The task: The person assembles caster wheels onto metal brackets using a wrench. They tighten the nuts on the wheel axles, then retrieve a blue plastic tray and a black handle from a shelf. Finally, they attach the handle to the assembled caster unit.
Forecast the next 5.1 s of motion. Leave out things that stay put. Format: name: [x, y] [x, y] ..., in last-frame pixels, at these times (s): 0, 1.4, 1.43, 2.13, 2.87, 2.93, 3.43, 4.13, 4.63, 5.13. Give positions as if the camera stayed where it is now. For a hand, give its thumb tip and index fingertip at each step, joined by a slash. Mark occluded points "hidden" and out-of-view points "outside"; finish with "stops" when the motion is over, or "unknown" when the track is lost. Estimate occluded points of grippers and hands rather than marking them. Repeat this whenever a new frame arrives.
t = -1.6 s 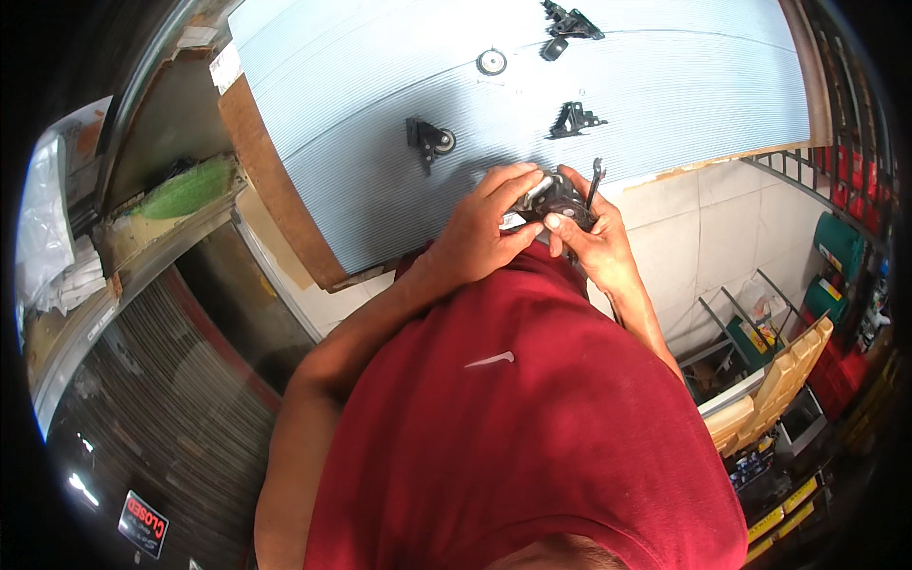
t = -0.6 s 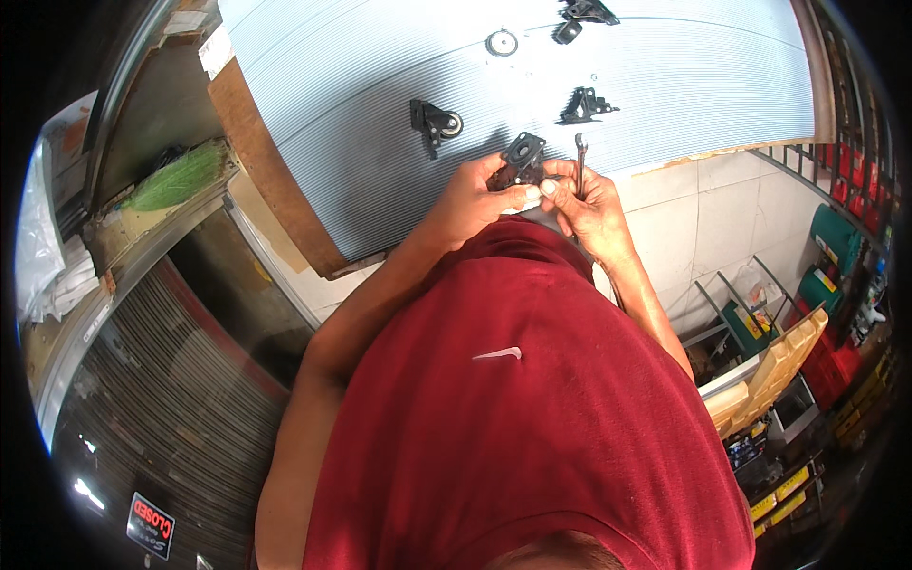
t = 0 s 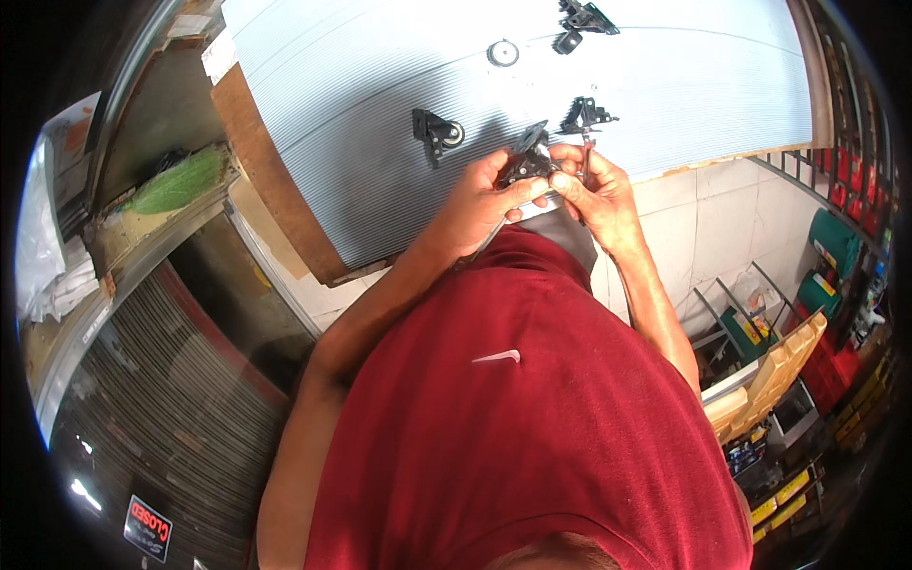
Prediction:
black swivel caster with wheel: [529, 158] [560, 147] [560, 147] hidden hidden hidden hidden hidden hidden hidden
small combination wrench: [586, 161] hidden hidden [767, 290] [809, 284] [812, 284] [826, 282] [818, 350] [811, 381] [796, 398]
left hand: [537, 179]/[545, 168] [563, 192]/[563, 150] [608, 217]/[623, 174] [824, 442]/[830, 441] [869, 374]/[870, 381] [870, 364]/[871, 371] [829, 232]/[825, 222] [849, 335]/[840, 336] [818, 387]/[813, 390] [790, 383]/[789, 384]
right hand: [551, 172]/[549, 155] [594, 166]/[595, 146] [604, 173]/[604, 151] [762, 292]/[762, 288] [831, 308]/[828, 305] [842, 305]/[839, 301] [833, 277]/[822, 280] [824, 352]/[821, 351] [813, 379]/[812, 378] [798, 399]/[797, 395]

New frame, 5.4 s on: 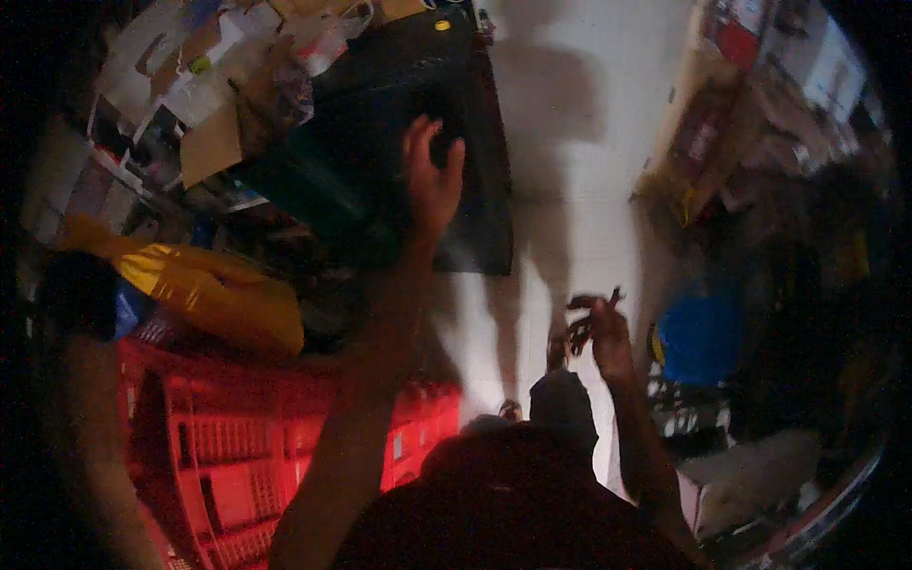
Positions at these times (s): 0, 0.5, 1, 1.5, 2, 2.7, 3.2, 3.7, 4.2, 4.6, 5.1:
small combination wrench: [606, 305] hidden hidden hidden hidden [594, 73] [559, 30] [535, 6] [507, 1] outside outside
worn white door: [584, 93] [613, 57] [711, 142] [739, 198] [740, 188] hidden hidden hidden hidden hidden hidden
left hand: [460, 147]/[437, 126] [414, 102]/[404, 86] [532, 104]/[523, 93] [595, 152]/[593, 150] [545, 132]/[539, 136] [528, 82]/[523, 86] [522, 31]/[519, 35] [487, 18]/[484, 22] [462, 17]/[460, 21] outside outside
right hand: [597, 296]/[572, 302] [483, 21]/[483, 31] [668, 148]/[667, 148] [803, 245]/[803, 256] [615, 208]/[611, 220] [594, 72]/[595, 80] [564, 36]/[570, 42] [533, 5]/[537, 9] [503, 0]/[508, 3] [494, 3]/[498, 5] outside

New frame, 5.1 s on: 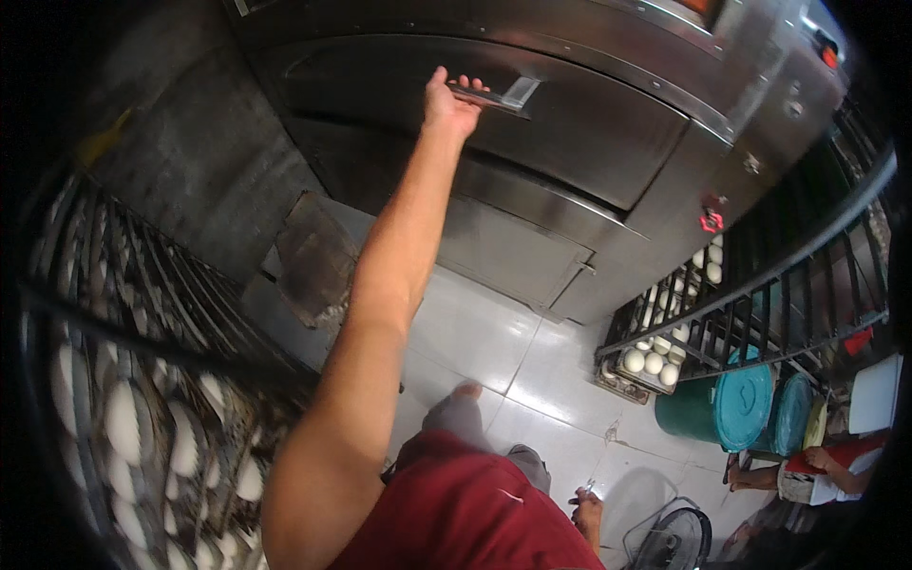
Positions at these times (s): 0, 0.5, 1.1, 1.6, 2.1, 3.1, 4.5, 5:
small combination wrench: [584, 493] [550, 459] [525, 510] [544, 517] [563, 523] outside hidden hidden
steel oven door with handle: [492, 114] [447, 136] [538, 92] [476, 136] [460, 169] hidden hidden hidden
left hand: [438, 71]/[457, 76] [427, 176]/[432, 186] [466, 86]/[473, 72] [443, 159]/[451, 161] [446, 196]/[457, 198] [528, 470]/[527, 459] unknown
right hand: [580, 488]/[576, 494] [544, 461]/[544, 469] [521, 510]/[517, 514] outside [556, 520]/[551, 527] outside unknown

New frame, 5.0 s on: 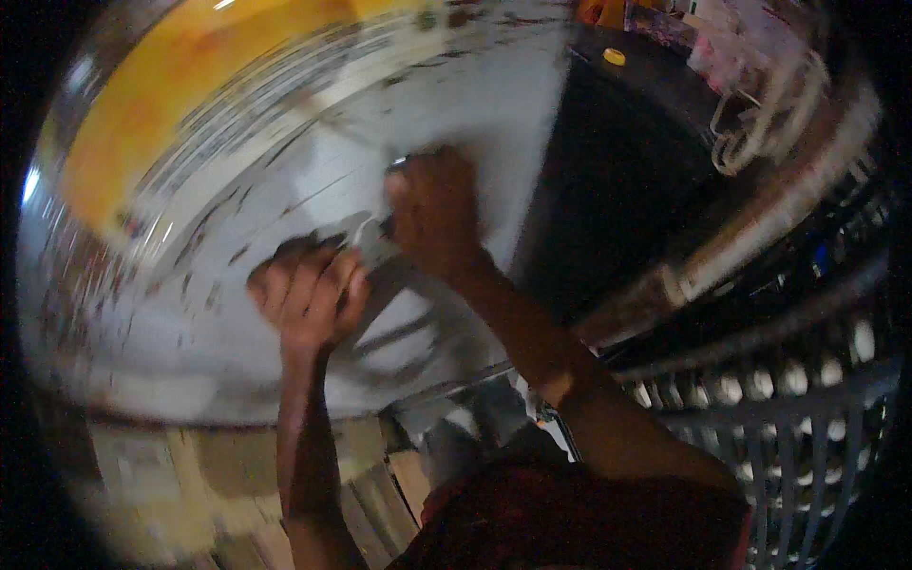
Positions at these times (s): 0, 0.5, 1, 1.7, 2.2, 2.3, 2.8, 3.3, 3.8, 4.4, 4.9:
small combination wrench: [399, 162] [361, 98] [435, 112] [451, 56] [412, 39] [397, 21] [328, 19] [279, 24] [248, 49] [196, 78] [185, 76]
worn white door: [349, 192] [212, 149] [210, 215] hidden hidden hidden hidden hidden hidden hidden hidden
left hand: [358, 255]/[353, 240] [288, 139]/[285, 135] [315, 184]/[305, 181] [380, 38]/[377, 43] [345, 51]/[342, 56] [333, 63]/[330, 70] [304, 36]/[301, 42] [279, 24]/[278, 28] [235, 42]/[234, 45] [194, 75]/[193, 79] [165, 85]/[165, 86]
right hand: [394, 179]/[403, 176] [357, 110]/[355, 113] [436, 108]/[442, 119] [449, 57]/[452, 60] [409, 40]/[412, 42] [394, 24]/[397, 26] [354, 28]/[360, 30] [280, 24]/[281, 25] [248, 49]/[250, 49] [196, 77]/[197, 79] [183, 77]/[185, 78]

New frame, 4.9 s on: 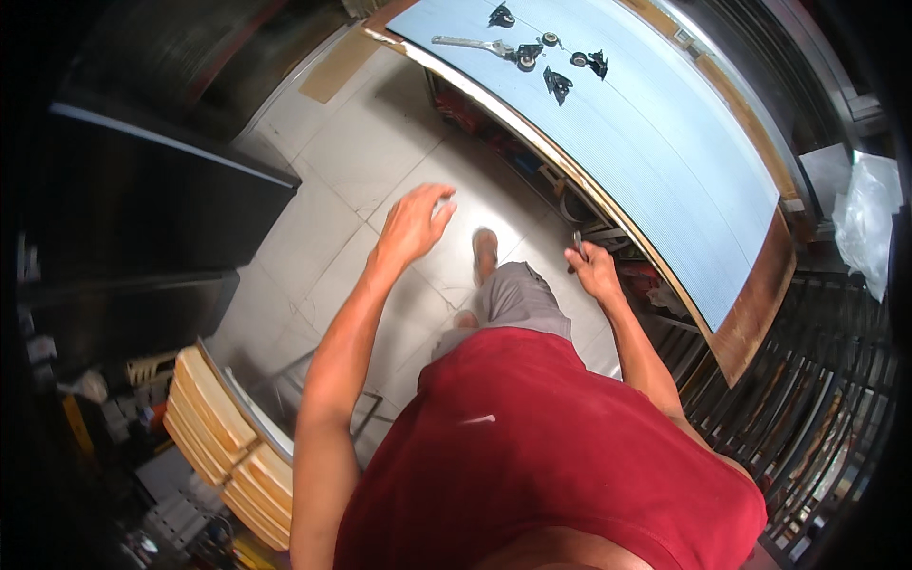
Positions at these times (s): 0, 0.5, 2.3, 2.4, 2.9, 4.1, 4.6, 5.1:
small combination wrench: [579, 247] [539, 68] [524, 36] [525, 86] [473, 235] [481, 328] [491, 288] [484, 283]
large silver adjustable wrench: [473, 44] [465, 37] hidden [494, 40] [479, 37] hidden hidden hidden
left hand: [450, 208]/[447, 193] [506, 55]/[509, 43] [535, 38]/[528, 46] [527, 72]/[528, 72] [465, 127]/[484, 118] [531, 156]/[531, 150] [533, 155]/[534, 144] [508, 141]/[513, 128]
right hand: [567, 250]/[572, 256] [522, 62]/[542, 75] [525, 36]/[530, 47] [515, 81]/[516, 93] [468, 224]/[469, 236] [483, 321]/[478, 326] [489, 281]/[484, 287] [480, 279]/[477, 286]

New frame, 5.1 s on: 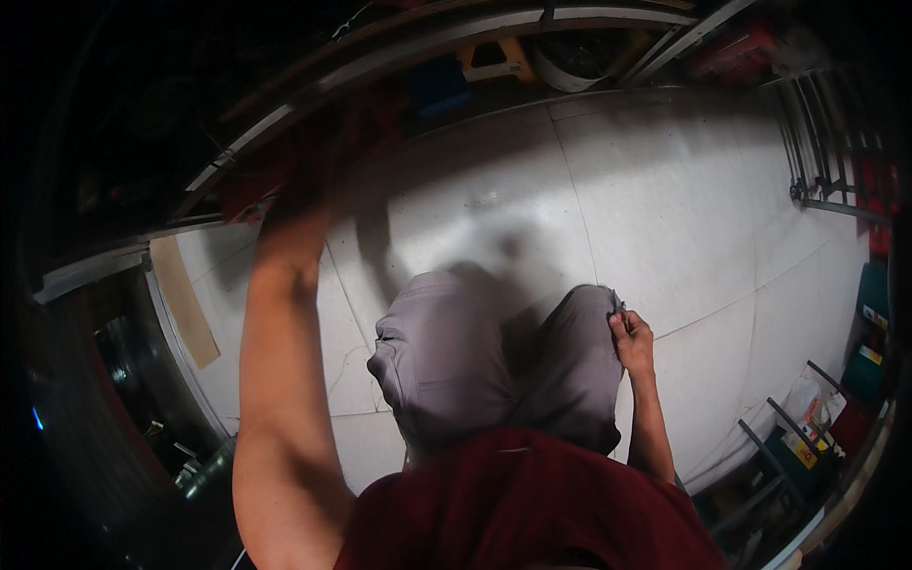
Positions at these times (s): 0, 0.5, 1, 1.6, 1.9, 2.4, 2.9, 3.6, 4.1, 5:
small combination wrench: [621, 312] [609, 271] [474, 97] [523, 294] [541, 314] [547, 202] [530, 166] [617, 199] [612, 202] [596, 192]
long blue tool case: [436, 85] [436, 85] [438, 84] [468, 195] [486, 233] [485, 221] [496, 214] [550, 226] [534, 202] [512, 168]
left hand: [386, 115]/[366, 93] [316, 167]/[297, 144] [388, 203]/[354, 176] [481, 227]/[474, 207] [497, 259]/[493, 248] [486, 249]/[468, 219] [489, 255]/[474, 215] [502, 319]/[495, 267] [451, 261]/[418, 220] [440, 195]/[437, 201]
right hand: [613, 316]/[616, 324] [596, 270]/[605, 280] [443, 85]/[447, 89] [509, 272]/[511, 273] [518, 305]/[519, 306] [531, 209]/[539, 214] [513, 166]/[524, 184] [601, 182]/[599, 189] [608, 177]/[602, 187] [597, 169]/[586, 172]

